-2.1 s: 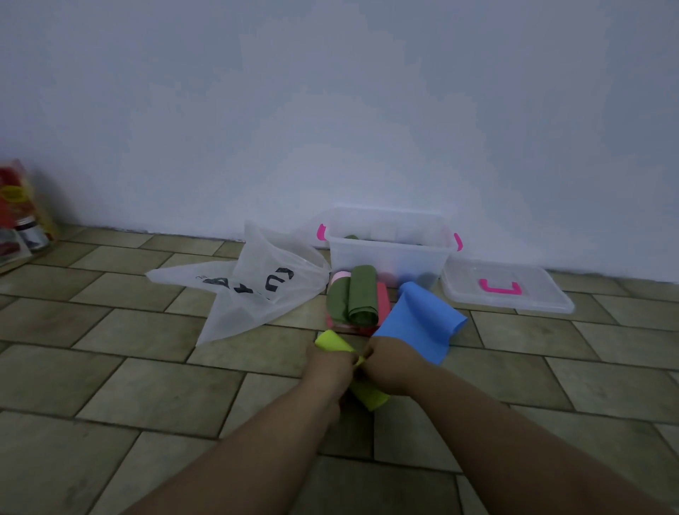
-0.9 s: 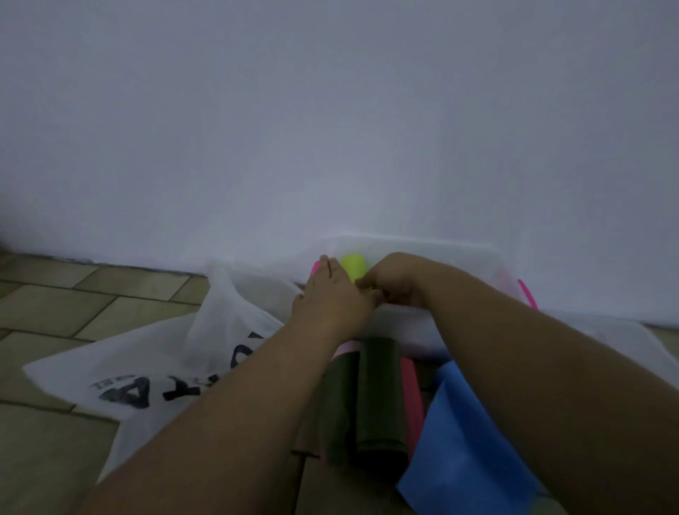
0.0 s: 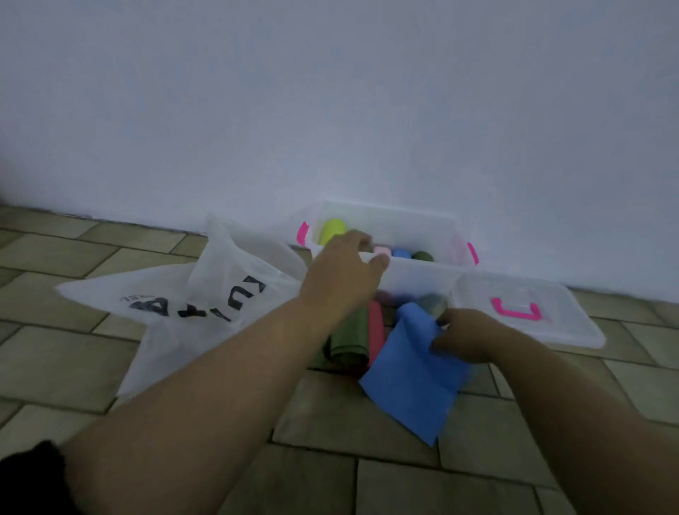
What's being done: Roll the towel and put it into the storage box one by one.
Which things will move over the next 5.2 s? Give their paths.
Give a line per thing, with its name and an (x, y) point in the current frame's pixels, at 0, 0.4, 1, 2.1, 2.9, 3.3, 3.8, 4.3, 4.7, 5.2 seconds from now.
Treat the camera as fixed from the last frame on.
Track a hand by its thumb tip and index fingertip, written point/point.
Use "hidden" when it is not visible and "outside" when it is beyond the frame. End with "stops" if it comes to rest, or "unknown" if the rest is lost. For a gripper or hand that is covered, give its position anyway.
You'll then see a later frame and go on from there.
blue towel: (414, 370) (406, 450) (341, 476) (349, 457) (346, 459) (358, 479) (374, 482) (371, 467) (364, 444) (365, 448)
left hand: (384, 250)/(369, 236) (381, 364)/(392, 392) (305, 416)/(317, 359) (327, 429)/(340, 388) (360, 513)/(349, 450) (350, 487)/(350, 441) (359, 491)/(364, 432) (350, 466)/(362, 424) (354, 435)/(325, 401) (381, 411)/(352, 375)
right hand: (430, 349)/(441, 331) (401, 430)/(404, 391) outside/(349, 447) (384, 509)/(358, 459) (390, 493)/(354, 449) outside/(379, 481) (387, 511)/(383, 458) (383, 480)/(377, 445) (372, 442)/(382, 426) (369, 462)/(371, 441)

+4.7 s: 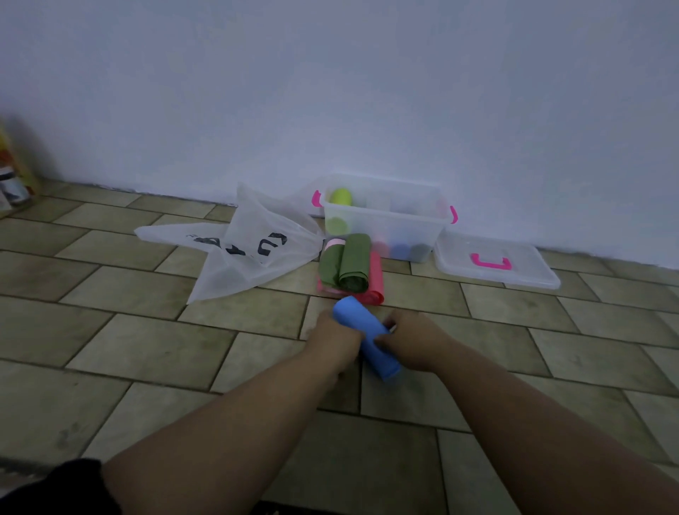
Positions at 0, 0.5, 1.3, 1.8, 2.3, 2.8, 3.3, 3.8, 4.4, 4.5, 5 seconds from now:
blue towel: (367, 337) (368, 335) (358, 200) stops
dark green towel: (348, 263) (348, 263) (348, 263) (348, 263) (347, 302) (350, 353) (358, 352) (346, 298) (353, 331) (353, 332) (356, 337)
left hand: (360, 330)/(338, 313) (379, 310)/(358, 293) (355, 206)/(324, 185) (347, 202)/(330, 188) (348, 284)/(351, 281) (346, 325)/(353, 322) (358, 336)/(356, 327) (331, 244)/(331, 255) (341, 328)/(354, 319) (341, 330)/(354, 317) (342, 334)/(355, 318)
right hand: (373, 336)/(380, 330) (371, 338)/(372, 331) (356, 209)/(365, 209) (359, 243)/(373, 245) (341, 292)/(353, 287) (365, 356)/(344, 326) (366, 344)/(375, 351) (362, 328)/(349, 299) (324, 361)/(357, 307) (327, 360)/(354, 326) (337, 378)/(365, 352)

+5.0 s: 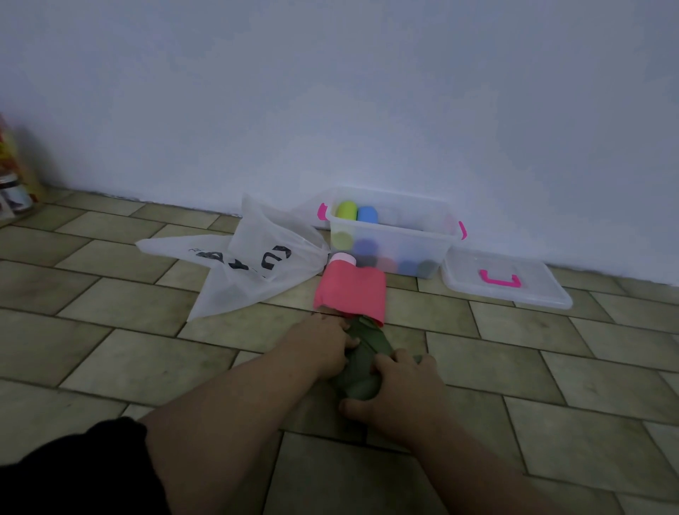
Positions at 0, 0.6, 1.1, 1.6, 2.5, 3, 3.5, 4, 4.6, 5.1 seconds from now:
dark green towel: (362, 358) (362, 352) (379, 366) (380, 366) (361, 366) (404, 248) (383, 217) stops
coral red towel: (352, 291) (352, 291) (352, 291) (352, 291) (352, 291) (352, 291) (352, 291) (352, 291) (337, 301) (374, 282)
left hand: (347, 353)/(360, 337) (362, 371)/(363, 353) (378, 394)/(376, 363) (366, 373)/(366, 346) (358, 337)/(345, 323) (392, 226)/(363, 218) (362, 218)/(330, 195) (363, 213)/(337, 187) (395, 282)/(387, 272) (361, 262)/(362, 267)
right hand: (342, 404)/(371, 375) (346, 399)/(366, 373) (399, 376)/(380, 360) (389, 375)/(379, 343) (361, 378)/(370, 374) (409, 242)/(395, 248) (381, 229)/(393, 232) (394, 206)/(396, 201) (379, 304)/(370, 308) (391, 318)/(379, 303)

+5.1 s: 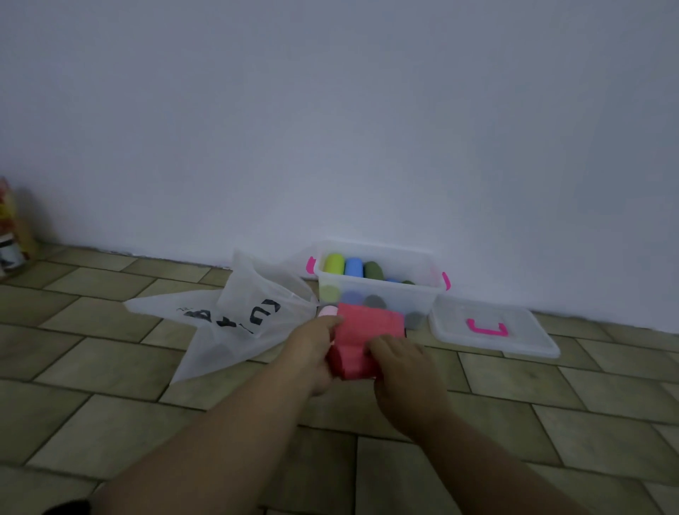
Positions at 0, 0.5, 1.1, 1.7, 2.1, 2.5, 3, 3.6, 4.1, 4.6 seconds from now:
coral red towel: (361, 339) (367, 411) (369, 404) (368, 417) (371, 415) (381, 422) (374, 409) (364, 415) (350, 386) (355, 370)
left hand: (346, 319)/(348, 323) (351, 395)/(365, 390) (344, 412)/(366, 393) (340, 409)/(364, 396) (343, 407)/(363, 395) (373, 411)/(374, 387) (378, 449)/(374, 416) (349, 404)/(345, 384) (358, 401)/(338, 387) (366, 347)/(359, 348)
right hand: (377, 377)/(365, 362) (364, 433)/(379, 386) (351, 458)/(377, 422) (396, 446)/(371, 435) (401, 436)/(384, 419) (391, 427)/(372, 411) (404, 447)/(392, 421) (380, 409)/(374, 406) (360, 397)/(372, 401) (352, 373)/(363, 373)

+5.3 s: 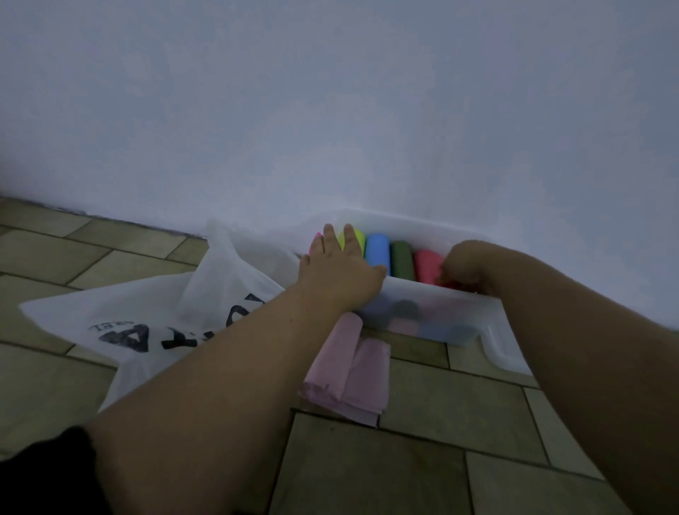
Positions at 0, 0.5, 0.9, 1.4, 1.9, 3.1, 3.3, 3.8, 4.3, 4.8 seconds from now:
light pink towel: (348, 368) (348, 368) (334, 358) (359, 463) (363, 449) (363, 457) (361, 435) (374, 466) (385, 464) (477, 260)
left hand: (379, 262)/(343, 221) (354, 290)/(352, 266) (330, 349)/(347, 364) (365, 420)/(356, 407) (360, 430)/(369, 405) (349, 452)/(360, 416) (331, 407)/(339, 362) (370, 426)/(354, 422) (397, 414)/(361, 383) (410, 268)/(380, 227)
right hand: (436, 281)/(448, 285) (441, 240)/(448, 231) (314, 382)/(334, 355) (366, 502)/(367, 410) (328, 503)/(355, 419) (376, 472)/(365, 425) (380, 448)/(372, 413) (366, 461)/(384, 455) (391, 468)/(387, 440) (484, 247)/(491, 240)

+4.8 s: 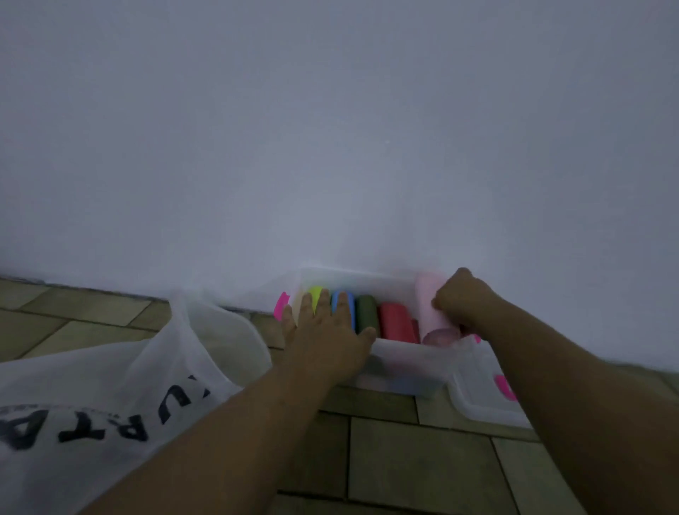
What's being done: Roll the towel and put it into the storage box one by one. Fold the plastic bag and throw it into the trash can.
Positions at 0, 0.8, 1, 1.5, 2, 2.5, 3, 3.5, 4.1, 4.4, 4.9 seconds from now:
light pink towel: (434, 311) (412, 321) (412, 320) (429, 323) stops
white printed plastic bag: (117, 409) (117, 409) (117, 409) (114, 417) outside (300, 497) (313, 488) (310, 468) (319, 484) (304, 479) (240, 468)
left hand: (370, 324)/(341, 285) (372, 327)/(343, 313) (374, 328)/(343, 329) (254, 429)/(262, 386) outside (293, 511)/(271, 421) (291, 508)/(272, 428) outside/(126, 447) (318, 456)/(220, 385) (270, 484)/(204, 423) (266, 485)/(225, 480)
right hand: (438, 299)/(444, 291) (423, 330)/(426, 326) (422, 330)/(425, 329) (376, 381)/(371, 354) outside (428, 501)/(437, 449) outside/(381, 472) outside/(346, 474) outside/(430, 469) (382, 498)/(390, 485) outside

